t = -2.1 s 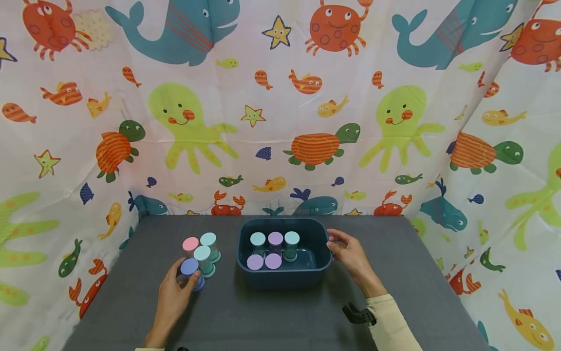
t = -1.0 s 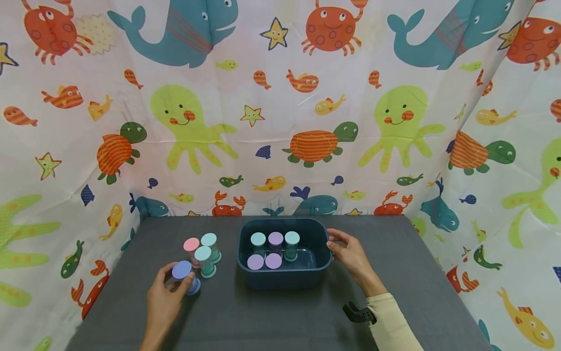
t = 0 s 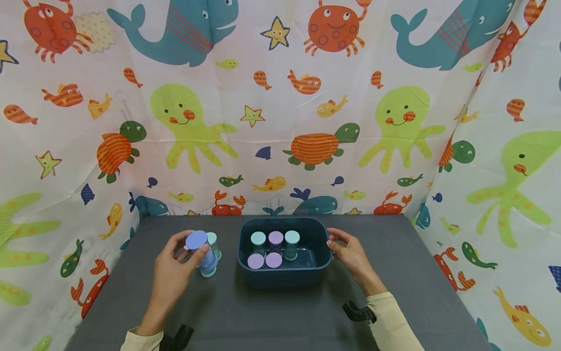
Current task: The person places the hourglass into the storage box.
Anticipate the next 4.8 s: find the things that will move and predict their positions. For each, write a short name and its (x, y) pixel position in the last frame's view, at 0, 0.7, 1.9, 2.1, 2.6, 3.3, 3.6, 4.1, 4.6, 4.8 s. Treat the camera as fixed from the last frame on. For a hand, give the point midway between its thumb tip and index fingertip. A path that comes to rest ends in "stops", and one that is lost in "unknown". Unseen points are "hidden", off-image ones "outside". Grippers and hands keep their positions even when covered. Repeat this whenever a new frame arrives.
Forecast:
blue hourglass: (202, 250) (228, 235) (282, 239) (289, 242) (300, 247) (307, 254) (309, 257) (309, 261) stops
left hand: (205, 238) (231, 222) (288, 229) (296, 231) (307, 239) (313, 250) (314, 253) (314, 258) stops

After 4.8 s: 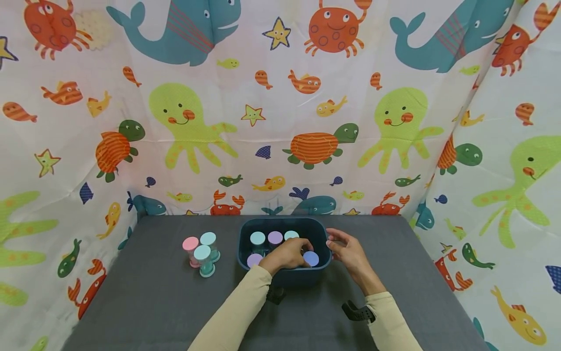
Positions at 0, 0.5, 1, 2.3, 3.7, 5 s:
left hand: (314, 258) (316, 254) (313, 251) (245, 233) (188, 241) (183, 239)

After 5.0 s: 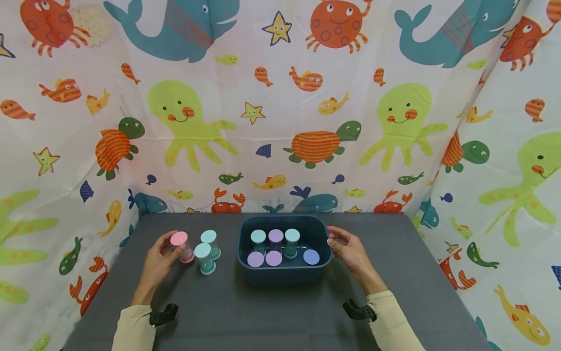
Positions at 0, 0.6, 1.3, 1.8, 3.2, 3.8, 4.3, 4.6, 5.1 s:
pink hourglass: (183, 248) (173, 241) (197, 232) (220, 232) (287, 241) (293, 249) (294, 255) stops
left hand: (184, 237) (174, 230) (197, 219) (221, 218) (291, 230) (299, 241) (299, 251) (297, 254) (296, 257)

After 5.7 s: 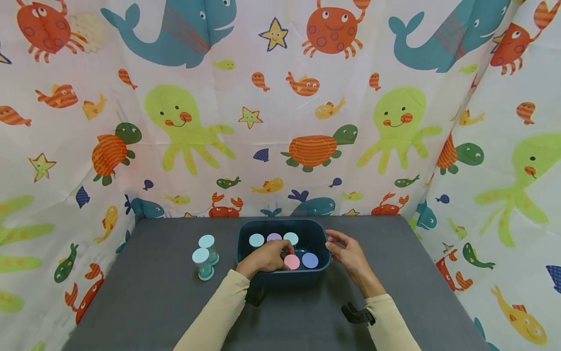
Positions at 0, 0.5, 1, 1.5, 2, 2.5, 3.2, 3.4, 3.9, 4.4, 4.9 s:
left hand: (294, 261) (293, 261) (296, 251) (288, 242) (264, 240) (236, 241) (206, 250) (204, 252) stops

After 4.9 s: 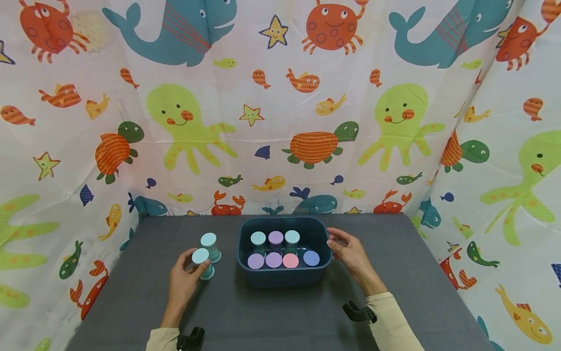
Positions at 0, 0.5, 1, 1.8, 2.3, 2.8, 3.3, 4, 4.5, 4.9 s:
mint green hourglass: (203, 264) (199, 269) (201, 265) (220, 248) (239, 239) (255, 236) (267, 235) (286, 227) (300, 227) (304, 228)
left hand: (207, 253) (203, 256) (203, 253) (224, 235) (245, 226) (262, 222) (274, 222) (291, 216) (305, 215) (309, 218)

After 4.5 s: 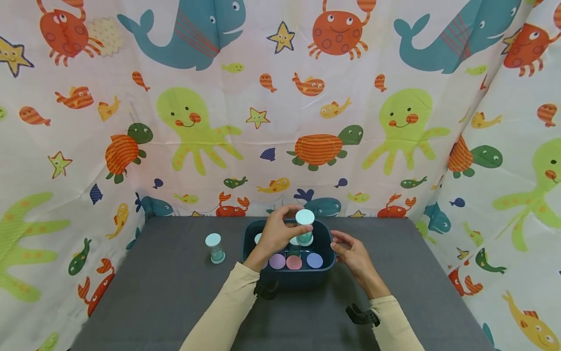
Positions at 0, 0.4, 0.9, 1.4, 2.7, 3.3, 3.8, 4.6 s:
mint green hourglass: (304, 228) (308, 230) (311, 232) (314, 233) (310, 242) stops
left hand: (309, 217) (313, 220) (317, 223) (321, 224) (315, 236) (313, 237) (313, 234) (300, 226)

